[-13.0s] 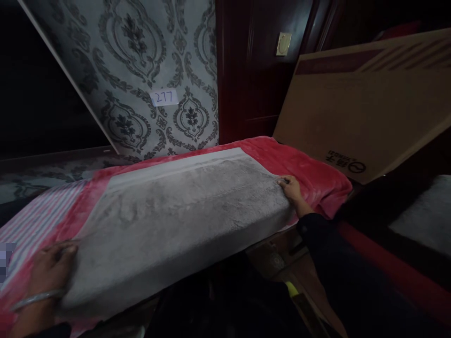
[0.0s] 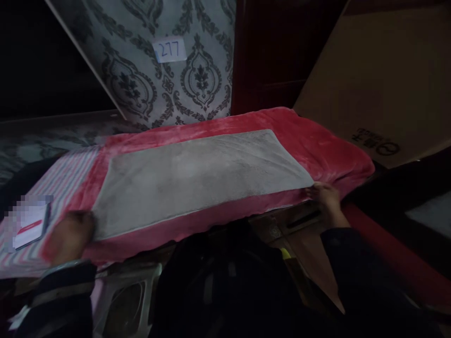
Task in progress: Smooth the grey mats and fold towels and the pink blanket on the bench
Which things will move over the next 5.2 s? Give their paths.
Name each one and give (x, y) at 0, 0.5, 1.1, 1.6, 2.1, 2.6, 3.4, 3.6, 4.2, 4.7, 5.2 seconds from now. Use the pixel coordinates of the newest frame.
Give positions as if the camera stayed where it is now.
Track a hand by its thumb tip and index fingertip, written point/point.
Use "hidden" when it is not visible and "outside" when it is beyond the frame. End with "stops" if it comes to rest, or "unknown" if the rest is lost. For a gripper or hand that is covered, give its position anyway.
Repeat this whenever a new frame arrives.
grey plush towel: (201, 177) (197, 167) stops
left hand: (88, 212)/(86, 216) (190, 192)/(185, 179) (190, 216)/(185, 199) (156, 232)/(169, 223) (154, 186)/(158, 174) (126, 167)/(122, 162) (235, 171)/(239, 161) (256, 178)/(263, 167) (264, 183)/(274, 172) (265, 183)/(273, 173) (263, 179)/(273, 176)
right hand: (315, 180)/(320, 182) (243, 180)/(240, 169) (239, 182)/(238, 173) (158, 211)/(147, 201) (150, 224)/(136, 219) (147, 223)/(132, 217) (270, 145)/(265, 145) (305, 141)/(301, 139) (268, 132)/(270, 134) (264, 130)/(266, 132) (260, 152)/(257, 143)

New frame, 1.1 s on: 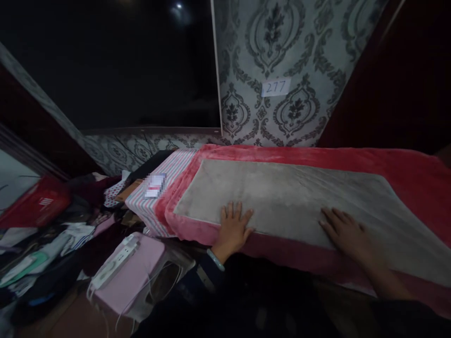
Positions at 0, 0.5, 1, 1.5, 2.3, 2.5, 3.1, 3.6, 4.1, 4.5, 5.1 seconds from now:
left hand: (253, 229)/(252, 210) (228, 226)/(236, 225) (227, 187)/(232, 179) (211, 165)/(209, 161) (317, 205)/(324, 195) (348, 224)/(363, 215) (364, 236)/(386, 230) (366, 238)/(385, 231) (364, 231)/(382, 234) (358, 219)/(364, 207) (308, 217)/(312, 204)
right hand: (318, 219)/(317, 208) (227, 209)/(220, 198) (220, 217)/(210, 208) (219, 215)/(209, 205) (394, 192)/(381, 190) outside (382, 173)/(384, 176) (372, 168)/(376, 172) (361, 194)/(357, 182) (380, 219)/(381, 205) (385, 221)/(385, 208)

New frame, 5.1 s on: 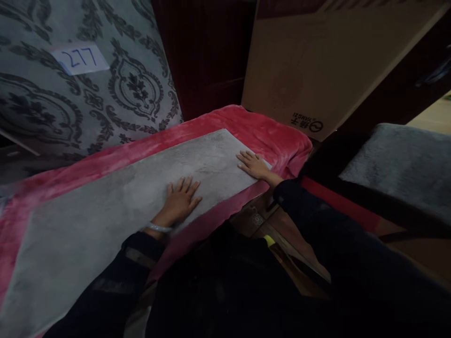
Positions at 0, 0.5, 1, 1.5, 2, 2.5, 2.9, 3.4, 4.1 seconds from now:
left hand: (200, 197)/(199, 183) (196, 213)/(197, 196) (173, 249)/(170, 225) (76, 309)/(81, 282) (61, 328)/(72, 299) outside/(69, 297) outside/(66, 306) outside/(59, 301) outside/(53, 304)
right hand: (237, 166)/(235, 156) (227, 177)/(223, 167) (227, 182)/(226, 173) (191, 205)/(188, 193) stops

